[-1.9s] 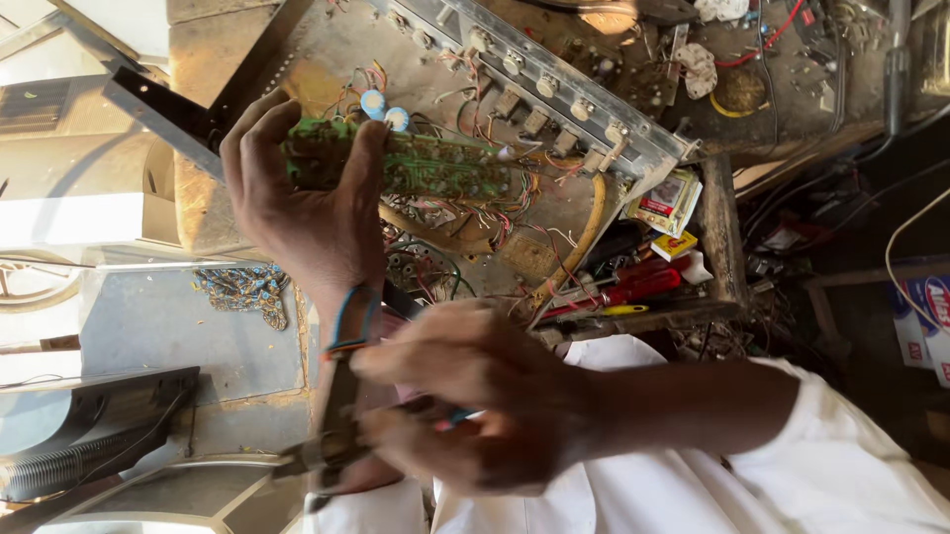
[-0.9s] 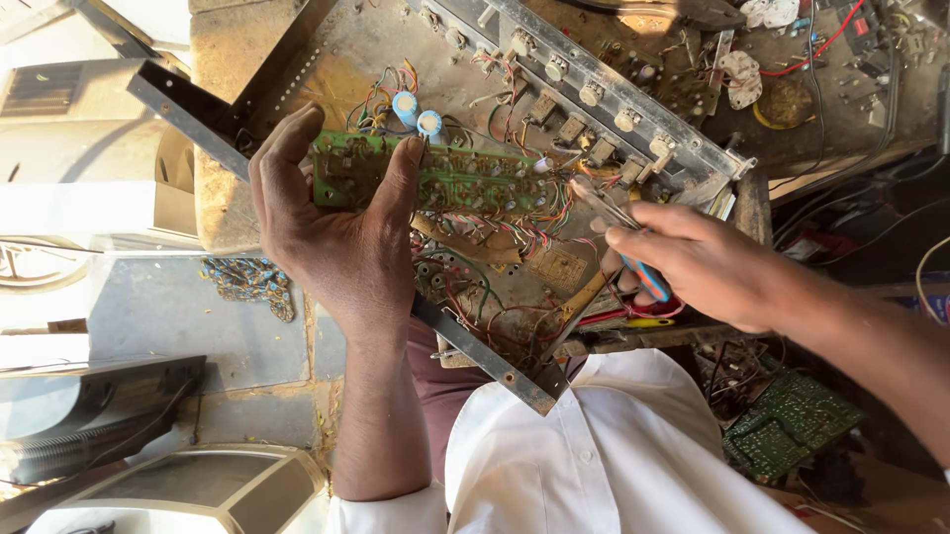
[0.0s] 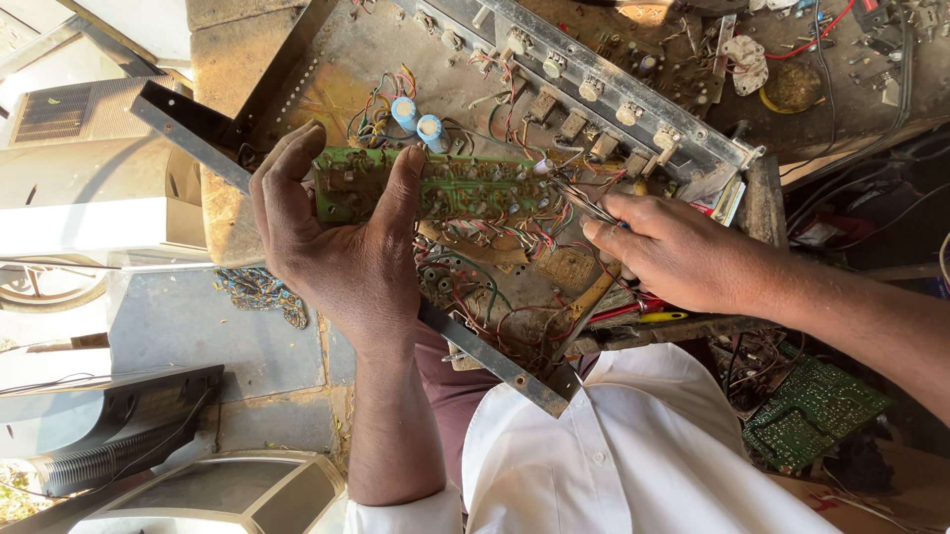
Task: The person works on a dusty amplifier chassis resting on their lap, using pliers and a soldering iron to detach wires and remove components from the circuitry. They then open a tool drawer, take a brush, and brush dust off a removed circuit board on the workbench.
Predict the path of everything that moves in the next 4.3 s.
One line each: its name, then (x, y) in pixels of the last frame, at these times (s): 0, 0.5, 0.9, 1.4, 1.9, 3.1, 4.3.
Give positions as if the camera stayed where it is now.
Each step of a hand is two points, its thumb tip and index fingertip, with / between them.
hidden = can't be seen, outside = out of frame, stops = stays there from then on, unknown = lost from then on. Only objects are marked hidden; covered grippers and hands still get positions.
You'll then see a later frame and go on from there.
blue and orange handled pliers: (603, 217) (599, 213) (599, 212) (620, 236) (637, 250) (596, 244) (606, 250)
long green circuit board: (432, 187) (431, 188) (430, 189) (428, 189) (427, 190) (429, 190) (394, 180)
left hand: (411, 151)/(330, 143) (410, 156)/(328, 145) (408, 155)/(327, 145) (403, 154)/(327, 147) (401, 157)/(323, 147) (397, 168)/(321, 155) (331, 176)/(263, 161)
right hand: (591, 240)/(603, 231) (596, 234)/(607, 231) (591, 233)/(613, 243) (613, 238)/(585, 241) (620, 271)/(603, 264) (589, 227)/(567, 243) (617, 275)/(590, 282)

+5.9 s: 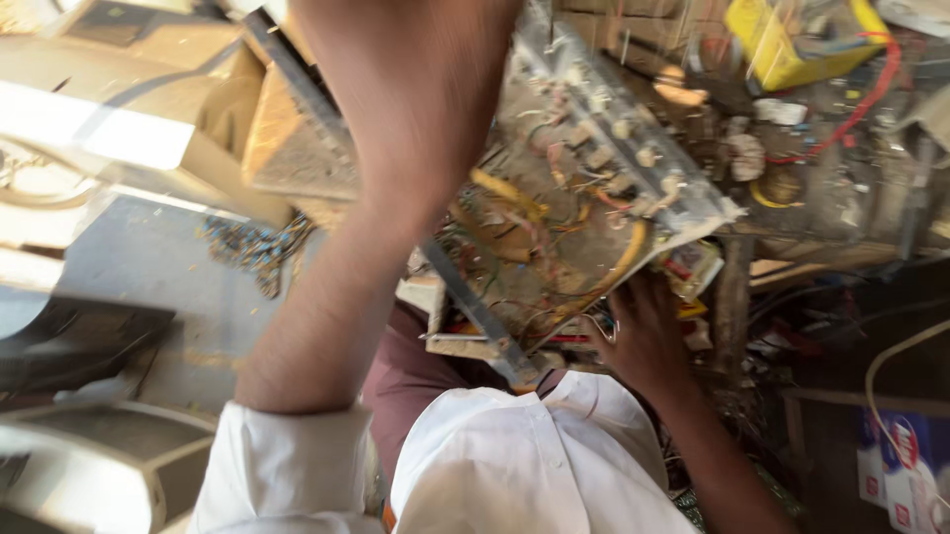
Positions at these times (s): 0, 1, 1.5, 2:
blue and orange handled pliers: (603, 320) (629, 324) stops
long green circuit board: hidden (758, 219) (867, 100) hidden
left hand: (523, 25)/(473, 4) (587, 159)/(525, 34) (449, 357)/(351, 262) (577, 401)/(436, 270)
right hand: (588, 317)/(612, 279) (804, 282)/(818, 237) (915, 136)/(911, 125) (819, 102)/(817, 67)

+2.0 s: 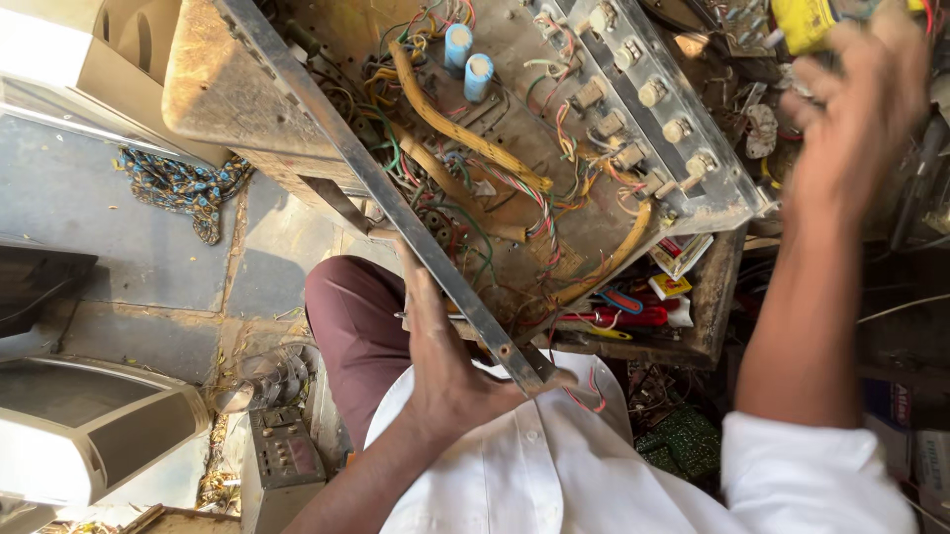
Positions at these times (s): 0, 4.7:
metal amplifier chassis: (497, 148) outside
left hand: (568, 390)/(419, 249) (174, 528)/(168, 516)

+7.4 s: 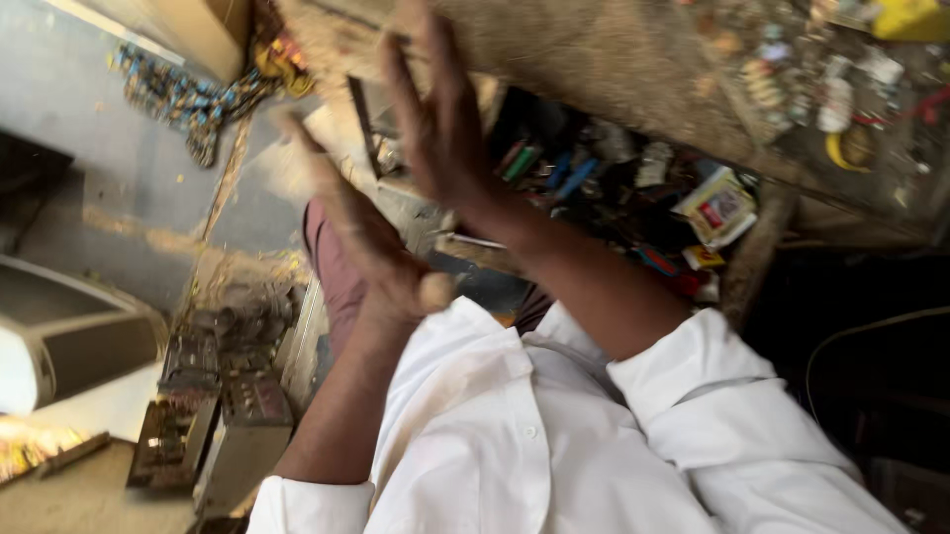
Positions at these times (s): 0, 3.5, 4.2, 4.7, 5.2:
wooden tool drawer: (594, 200) (594, 200) (606, 248) (610, 267) (631, 249)
remote control: hidden hidden hidden (587, 170) (577, 143)

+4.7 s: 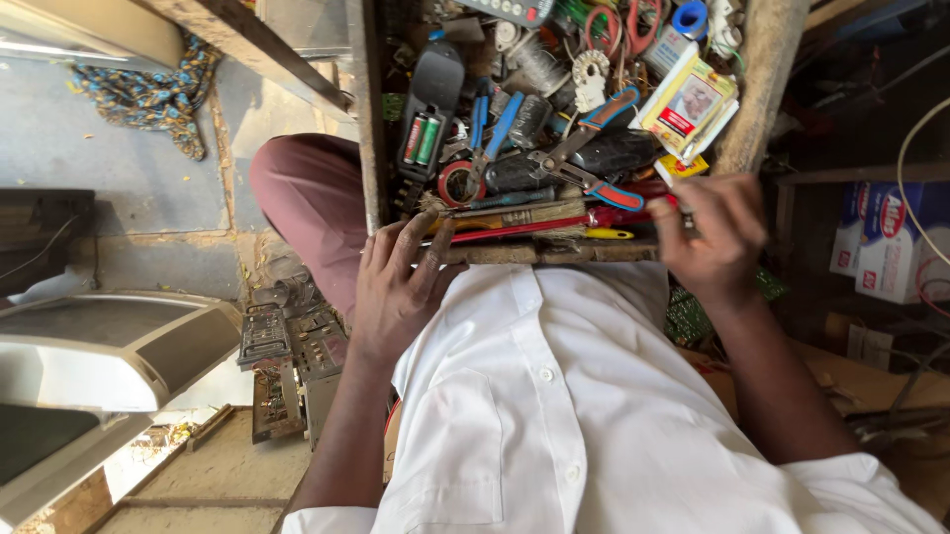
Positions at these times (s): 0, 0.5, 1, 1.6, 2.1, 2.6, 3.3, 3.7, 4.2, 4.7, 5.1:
wooden tool drawer: (557, 126) (563, 95) (563, 95) (563, 95) (563, 95) (563, 95) (563, 95) (563, 95) (570, 99) (580, 46) (600, 10)
remote control: (505, 6) outside (460, 18) (482, 2) (482, 2) (482, 2) (482, 2) (482, 2) (482, 2) (482, 2) hidden
orange paintbrush with red tip: (497, 218) (497, 218) (497, 218) (497, 218) (497, 218) (485, 242) (501, 213) (543, 206) (744, 237) (790, 124) (826, 63)
left hand: (461, 269)/(449, 221) (475, 266)/(444, 202) (477, 259)/(419, 176) (398, 193)/(326, 163) (399, 185)/(333, 156) (435, 230)/(418, 191) (439, 222)/(442, 183) (482, 236)/(455, 194) (335, 226)/(322, 162) (264, 94)/(307, 66) outside
right hand: (654, 197)/(667, 182) (514, 45)/outside (513, 137)/(509, 104) (730, 125)/(747, 86) (623, 161)/(623, 130) (549, 233)/(531, 226) (572, 180)/(571, 169) (602, 216)/(609, 188) (710, 214)/(764, 202) (775, 85)/(860, 65) outside

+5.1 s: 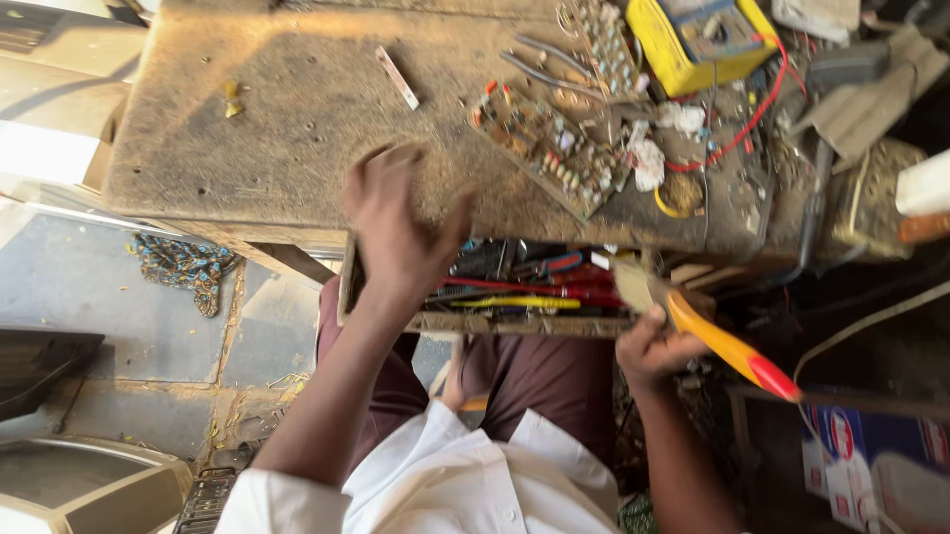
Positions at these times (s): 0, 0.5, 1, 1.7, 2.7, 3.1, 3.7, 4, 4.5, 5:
orange paintbrush with red tip: (701, 326) (706, 331) (739, 333) (557, 136) (507, 149) (465, 111) (449, 126) (436, 113) (497, 99) (522, 150)
brown circuit board with colourful components: (549, 148) (560, 153) (507, 84) (400, 175) (406, 181) (416, 173) (410, 178) (396, 184) (411, 179) (418, 171)
left hand: (464, 198)/(414, 149) (512, 151)/(536, 141) (448, 134)/(460, 105) (415, 230)/(340, 162) (424, 237)/(345, 161) (427, 234)/(346, 162) (437, 237)/(339, 162) (436, 233)/(329, 159) (436, 235)/(336, 162) (436, 232)/(339, 160)
right hand: (657, 296)/(712, 284) (652, 309)/(695, 301) (683, 315)/(756, 305) (537, 163)/(557, 138) (478, 124)/(469, 119) (471, 113)/(470, 106) (422, 125)/(418, 112) (403, 115)/(404, 110) (461, 144)/(460, 130) (520, 155)/(501, 143)

